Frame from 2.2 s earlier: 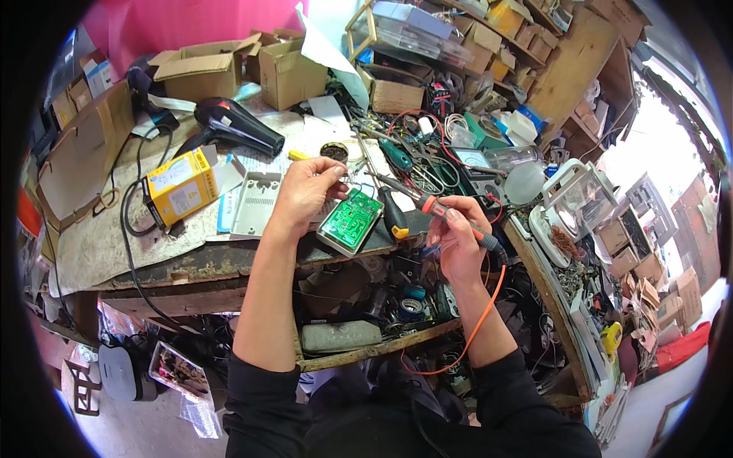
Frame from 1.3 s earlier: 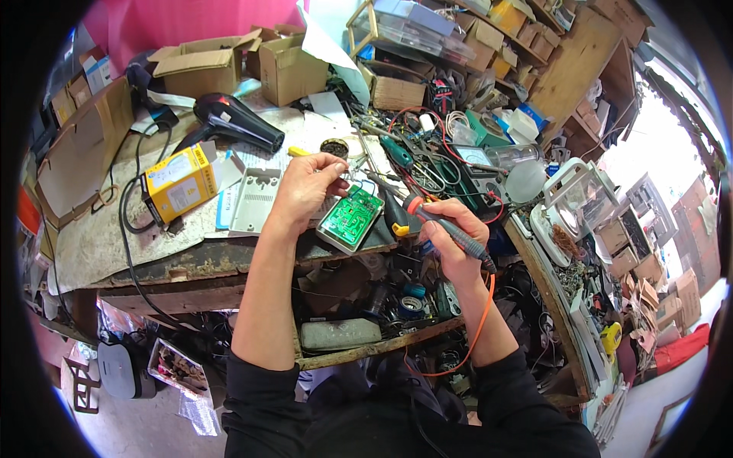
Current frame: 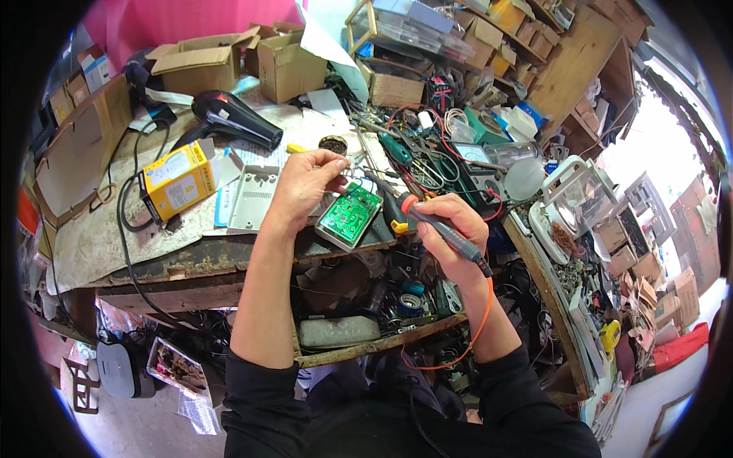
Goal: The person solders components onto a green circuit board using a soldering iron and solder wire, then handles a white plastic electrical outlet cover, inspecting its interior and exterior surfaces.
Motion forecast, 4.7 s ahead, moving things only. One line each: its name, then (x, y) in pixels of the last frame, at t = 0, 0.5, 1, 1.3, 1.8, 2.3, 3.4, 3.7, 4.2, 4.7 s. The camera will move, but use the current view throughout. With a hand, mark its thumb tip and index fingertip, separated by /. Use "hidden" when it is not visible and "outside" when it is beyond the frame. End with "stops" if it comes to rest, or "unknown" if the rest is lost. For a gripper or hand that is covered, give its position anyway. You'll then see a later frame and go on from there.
soldering iron with grey and orange handle: (417, 211) (419, 211) (417, 212) (417, 213) (417, 213) (418, 214) (422, 218) (437, 228) (460, 241) (459, 242)
left hand: (346, 161)/(349, 164) (346, 162)/(348, 165) (345, 161)/(348, 164) (345, 162)/(348, 165) (344, 161)/(347, 165) (344, 161)/(347, 165) (341, 161)/(345, 164) (338, 157)/(343, 159) (338, 133)/(334, 123) (276, 272)/(269, 263)
right hand: (422, 226)/(419, 208) (426, 225)/(425, 206) (421, 229)/(420, 210) (420, 229)/(420, 211) (420, 230)/(421, 211) (420, 230)/(422, 212) (424, 235)/(427, 217) (436, 247)/(442, 228) (462, 258)/(468, 241) (461, 261)/(467, 241)

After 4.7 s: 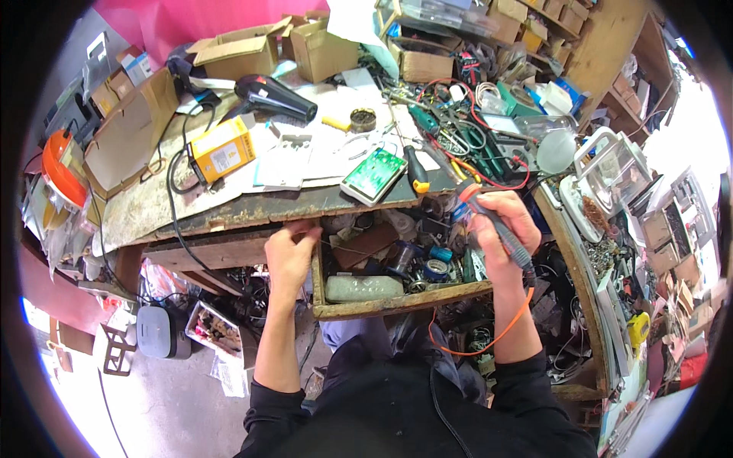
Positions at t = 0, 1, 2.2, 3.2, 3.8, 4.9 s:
soldering iron with grey and orange handle: (475, 200) (475, 190) (456, 172) (435, 173) stops
thin solder wire: (347, 145) (365, 135) (369, 157) (376, 144) stops
left hand: (312, 231)/(307, 223) (364, 108)/(365, 103) (370, 121)/(372, 127) (372, 137)/(366, 137) (370, 138)/(364, 138) (372, 130)/(367, 132)
right hand: (478, 221)/(482, 199) (476, 205)/(481, 187) (459, 186)/(460, 170) (437, 189)/(438, 171) (435, 183)/(438, 167) (439, 188)/(440, 172)

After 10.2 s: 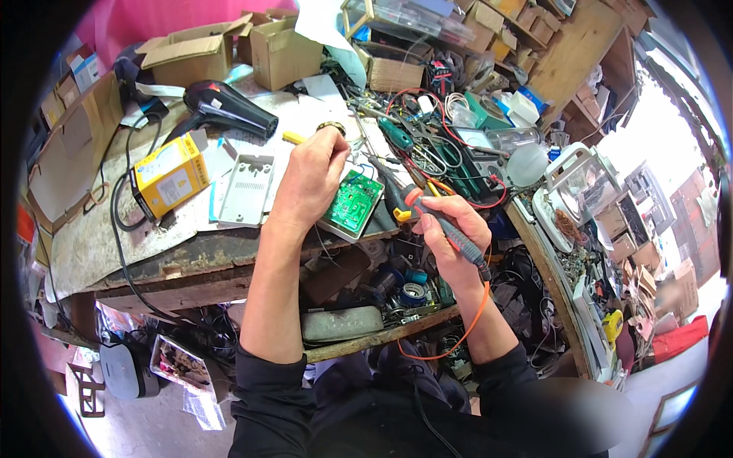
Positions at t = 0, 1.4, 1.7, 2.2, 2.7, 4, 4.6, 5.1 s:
soldering iron with grey and orange handle: (420, 204) (413, 211) (410, 212) (410, 212) (410, 213) (411, 215) (410, 215) (418, 213)
thin solder wire: (348, 159) (349, 160) (348, 160) (349, 160) (348, 160) (349, 160) (349, 160) (321, 243)
right hand: (423, 219)/(427, 203) (412, 227)/(416, 207) (410, 228)/(414, 208) (410, 229)/(415, 209) (411, 229)/(414, 210) (411, 229)/(415, 210) (411, 231)/(415, 212) (417, 232)/(422, 210)

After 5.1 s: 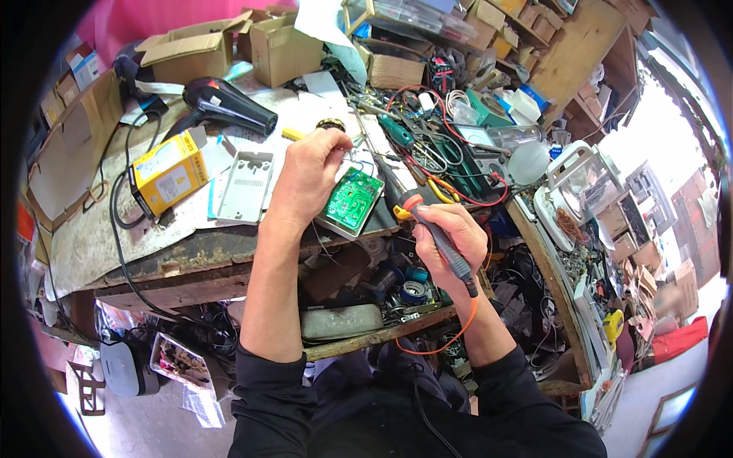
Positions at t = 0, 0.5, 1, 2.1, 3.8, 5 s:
soldering iron with grey and orange handle: (418, 211) (422, 213) (428, 216) (426, 222) (413, 226) (413, 228)
green circuit board in white housing: (352, 202) (352, 202) (353, 203) (350, 214) stops
left hand: (343, 151)/(344, 144) (335, 155)/(340, 146) (337, 159)/(343, 150) (338, 163)/(344, 156) (337, 163)/(336, 159) (337, 163)/(337, 158)
right hand: (418, 229)/(423, 207) (420, 232)/(427, 211) (426, 233)/(434, 212) (425, 241)/(430, 222) (415, 247)/(415, 229) (415, 247)/(414, 229)

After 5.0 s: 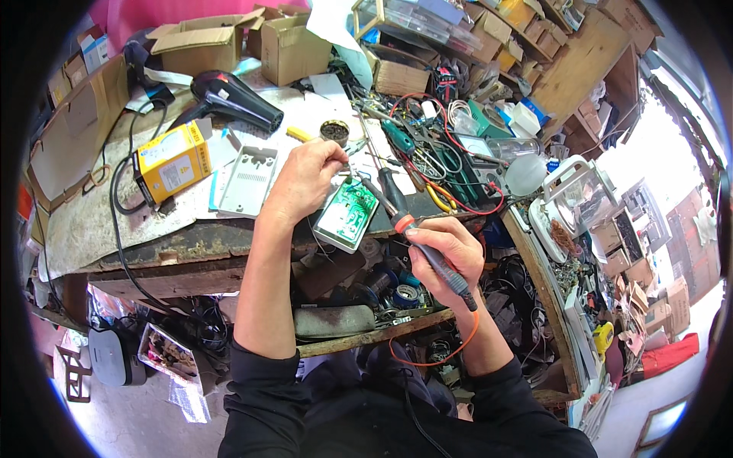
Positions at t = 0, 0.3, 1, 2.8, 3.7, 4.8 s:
soldering iron with grey and orange handle: (411, 231) (411, 231) (412, 230) (431, 211) (440, 171) (402, 150)

